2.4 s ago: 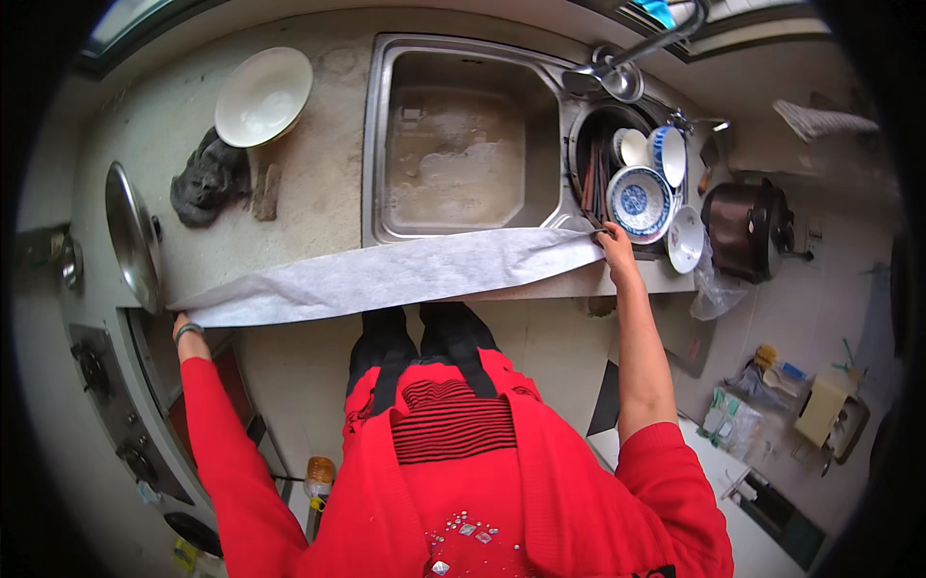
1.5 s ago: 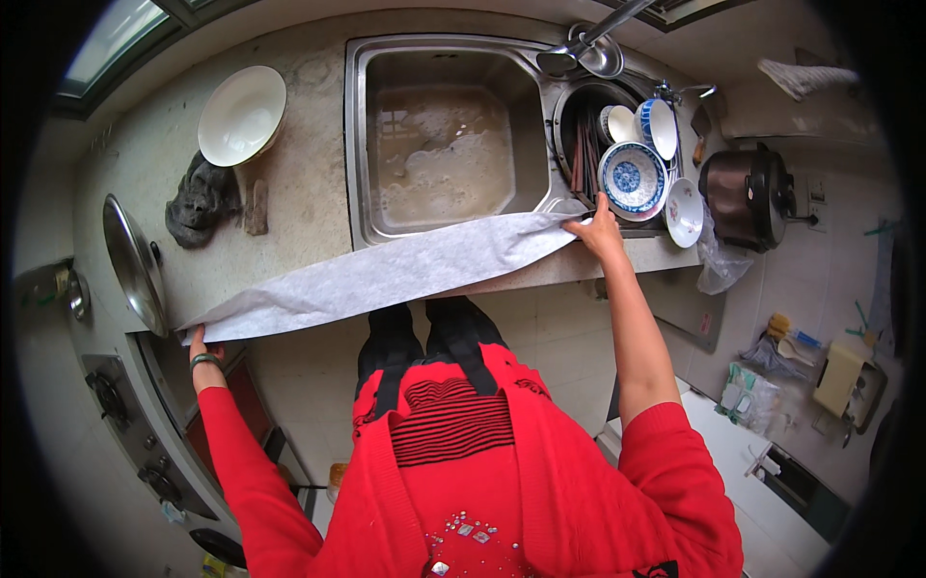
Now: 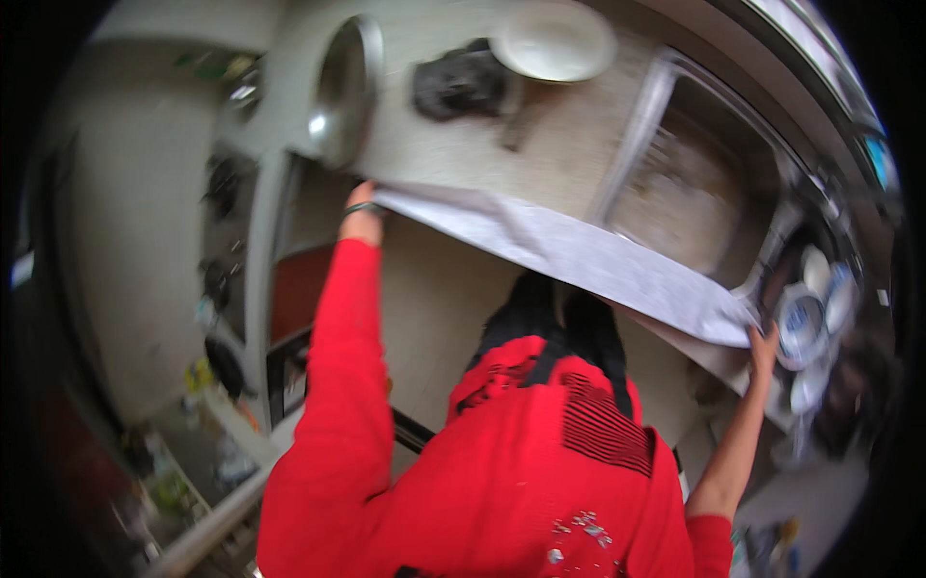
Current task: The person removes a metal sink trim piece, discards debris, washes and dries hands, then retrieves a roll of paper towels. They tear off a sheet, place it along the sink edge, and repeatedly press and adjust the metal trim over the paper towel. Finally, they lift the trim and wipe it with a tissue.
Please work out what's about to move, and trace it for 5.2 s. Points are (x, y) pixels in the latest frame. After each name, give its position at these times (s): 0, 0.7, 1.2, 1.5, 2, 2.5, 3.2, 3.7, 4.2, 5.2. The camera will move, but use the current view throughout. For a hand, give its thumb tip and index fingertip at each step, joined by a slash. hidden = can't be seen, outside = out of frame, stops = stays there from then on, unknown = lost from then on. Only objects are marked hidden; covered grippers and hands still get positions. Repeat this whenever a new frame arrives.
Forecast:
long white paper towel strip: (579, 253) (560, 234) (572, 249) (577, 251) (576, 252) (574, 247) (570, 253) (578, 258) stops
long metal trim channel: hidden hidden hidden hidden hidden (572, 267) (571, 244) (581, 247) stops
left hand: (370, 182)/(381, 180) (387, 183)/(376, 187) (464, 227)/(453, 206) (514, 270)/(520, 245) (510, 263)/(522, 241) (503, 257)/(512, 237) (481, 242)/(485, 224) (465, 236)/(471, 223) (464, 237)/(464, 221) (550, 264)/(562, 254)
right hand: (752, 327)/(771, 320) (754, 321)/(775, 313) (751, 323)/(773, 315) (757, 332)/(781, 320) (629, 331)/(646, 299) (626, 321)/(644, 289) (658, 319)/(679, 291) (685, 326)/(702, 304) (692, 330)/(707, 306) (653, 305)/(653, 288)

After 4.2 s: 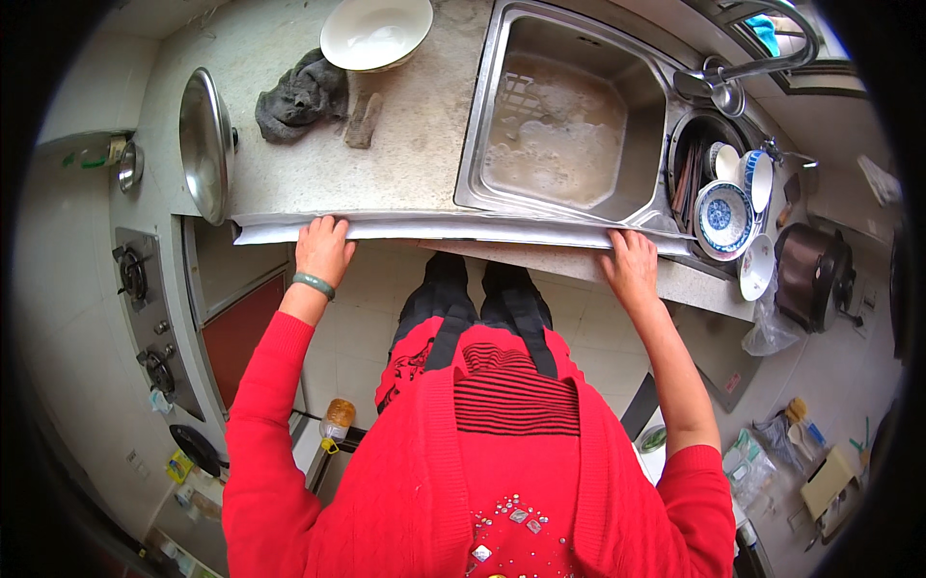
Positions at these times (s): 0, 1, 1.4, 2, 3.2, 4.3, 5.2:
long white paper towel strip: (463, 227) (467, 228) (468, 227) (465, 228) (484, 226) (509, 227) (513, 228)
long metal trim channel: (463, 217) (467, 218) (468, 217) (465, 218) (485, 218) (509, 219) (513, 221)
left hand: (350, 244)/(344, 228) (436, 242)/(444, 228) (435, 243)/(439, 232) (442, 244)/(445, 219) (404, 245)/(404, 225) (656, 261)/(668, 245) (660, 264)/(670, 260)
right hand: (607, 259)/(614, 231) (556, 247)/(550, 231) (556, 245)/(551, 231) (557, 250)/(548, 225) (647, 263)/(662, 246) (681, 235)/(670, 227) (675, 243)/(670, 229)

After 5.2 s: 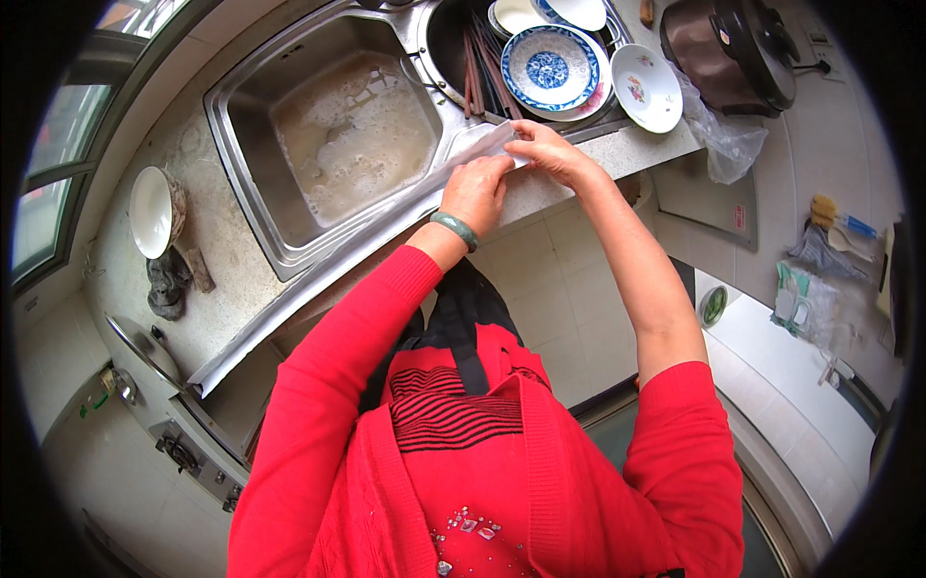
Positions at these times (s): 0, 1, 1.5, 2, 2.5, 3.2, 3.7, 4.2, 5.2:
long white paper towel strip: (321, 272) (319, 274) (316, 276) (316, 270) (307, 287) (304, 290) (309, 288) (326, 275) (257, 323)
long metal trim channel: (317, 266) (314, 269) (312, 271) (313, 267) (304, 281) (300, 284) (306, 282) (323, 269) (254, 319)
left hand: (501, 180)/(509, 167) (494, 195)/(498, 162) (464, 165)/(464, 150) (471, 157)/(466, 150) (481, 156)/(469, 151) (470, 168)/(455, 156) (445, 171)/(431, 163) (292, 276)/(280, 272) (235, 385)/(231, 384)
right hand: (505, 144)/(505, 129) (509, 142)/(509, 129) (502, 145)/(509, 120) (501, 147)/(506, 120) (503, 145)/(508, 121) (504, 145)/(511, 126) (504, 147)/(513, 124) (502, 141)/(510, 110) (243, 324)/(232, 306)

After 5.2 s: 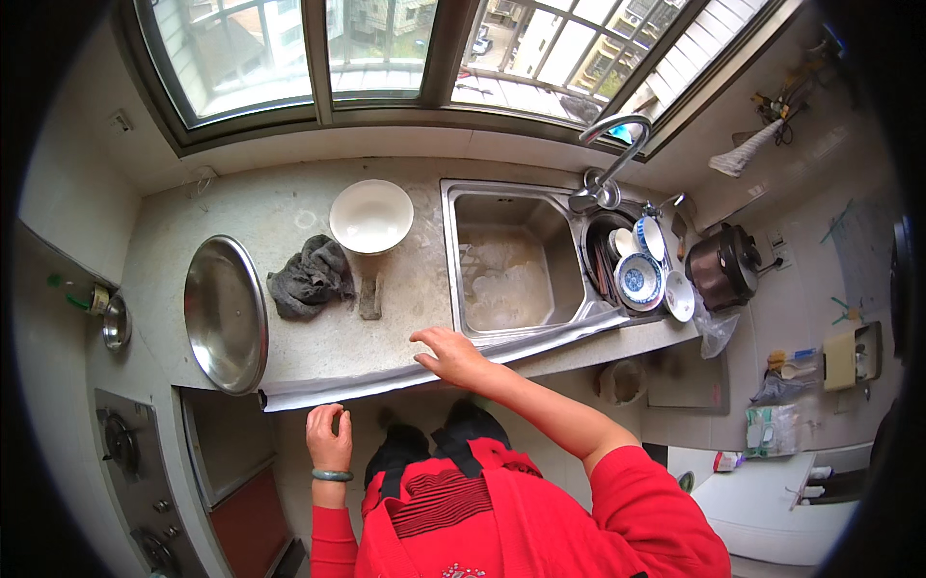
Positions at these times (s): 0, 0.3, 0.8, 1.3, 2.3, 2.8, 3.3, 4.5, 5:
long white paper towel strip: (437, 363) (454, 364) (474, 354) (479, 348) (443, 359) (418, 372) (407, 369) (284, 390) (301, 395)
long metal trim channel: (437, 358) (454, 359) (474, 349) (478, 344) (441, 352) (416, 367) (406, 365) (272, 392) (280, 386)
left hand: (344, 415)/(340, 412) (345, 415)/(340, 410) (349, 411)/(347, 404) (375, 376)/(375, 366) (355, 384)/(353, 377) (291, 419)/(287, 418) (287, 399)/(279, 411) (282, 398)/(270, 404) (282, 389)/(271, 386)
right hand: (420, 357)/(416, 338) (406, 365)/(404, 346) (427, 362)/(423, 345) (555, 208)/(550, 194) (500, 303)/(493, 298) (376, 375)/(370, 360) (307, 385)/(302, 368) (291, 383)/(285, 369) (290, 383)/(292, 373)

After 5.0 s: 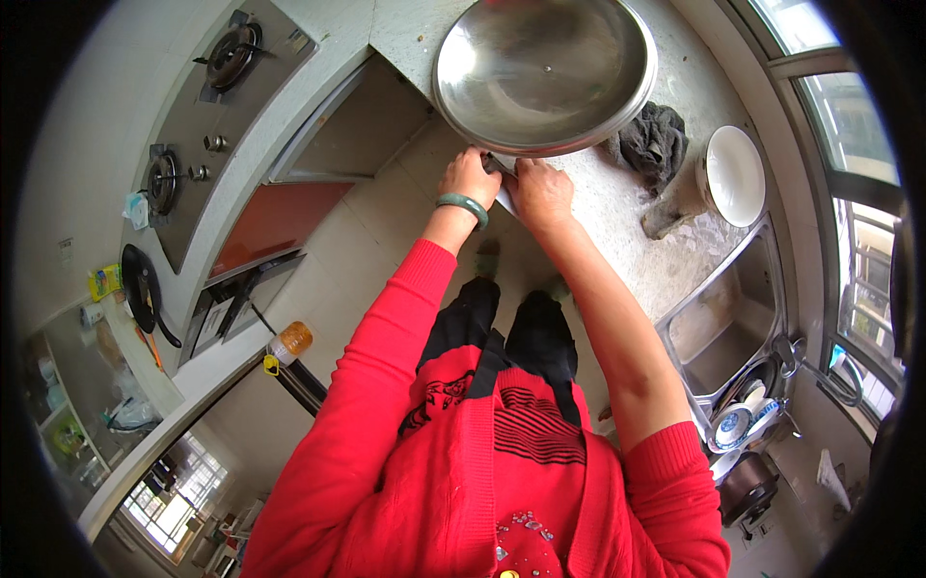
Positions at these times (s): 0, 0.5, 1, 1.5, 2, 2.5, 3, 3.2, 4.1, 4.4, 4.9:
long white paper towel strip: (505, 195) (625, 324) (629, 333) (624, 326) (622, 326) (649, 351) (657, 358) (658, 359) (645, 349) (645, 349) (650, 356)
long metal trim channel: (495, 165) (629, 319) (634, 328) (629, 322) (627, 322) (654, 346) (662, 354) (663, 355) (649, 345) (649, 345) (655, 352)
left hand: (494, 169)/(483, 152) (485, 160)/(478, 155) (478, 156)/(470, 149) (458, 149)/(451, 137) (455, 142)/(439, 131) (629, 382)/(647, 372) (660, 404)/(680, 403) (664, 400)/(679, 399) (674, 380)/(676, 375) stops
right hand: (510, 175)/(522, 170) (587, 231)/(594, 219) (592, 275)/(603, 263) (604, 286)/(609, 281) (649, 344)/(657, 335) (676, 427)/(696, 421) (676, 418)/(690, 412) (679, 417)/(692, 413) (688, 397)/(691, 396) (693, 399)/(693, 398) (699, 412)/(704, 407)

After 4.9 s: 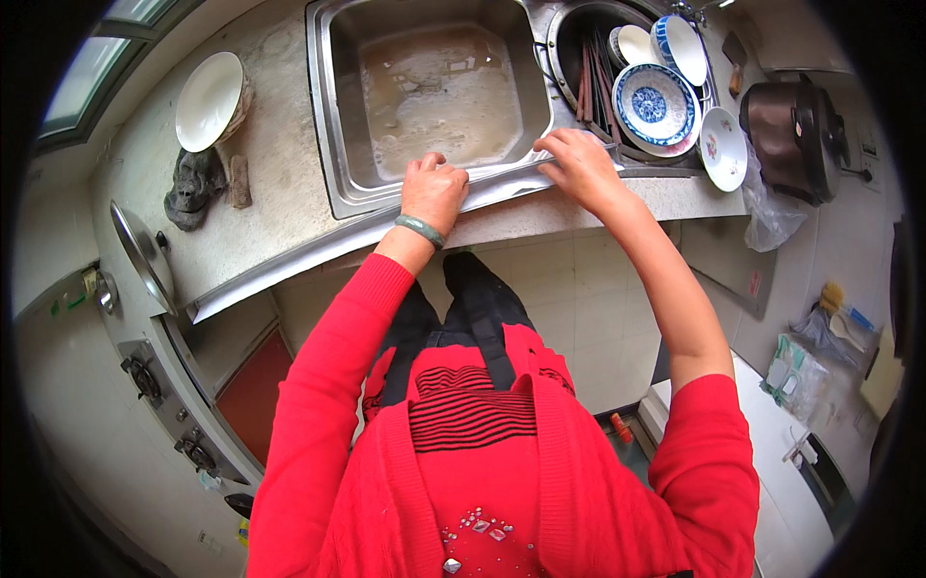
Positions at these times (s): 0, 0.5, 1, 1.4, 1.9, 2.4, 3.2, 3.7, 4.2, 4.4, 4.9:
long white paper towel strip: (369, 231) (368, 230) (369, 230) (371, 229) (370, 229) (371, 229) (356, 228) (341, 241) stops
long metal trim channel: (368, 224) (366, 223) (367, 223) (369, 222) (368, 222) (369, 222) (353, 221) (338, 234) (334, 232) stops
right hand: (548, 164)/(542, 152) (526, 203)/(514, 185) (534, 197)/(523, 185) (511, 220)/(499, 198) (514, 220)/(507, 188) (571, 203)/(572, 169) (565, 202)/(560, 162) (424, 251)/(391, 217) (400, 244)/(378, 211) (407, 245)/(386, 210) (427, 237)/(412, 203)

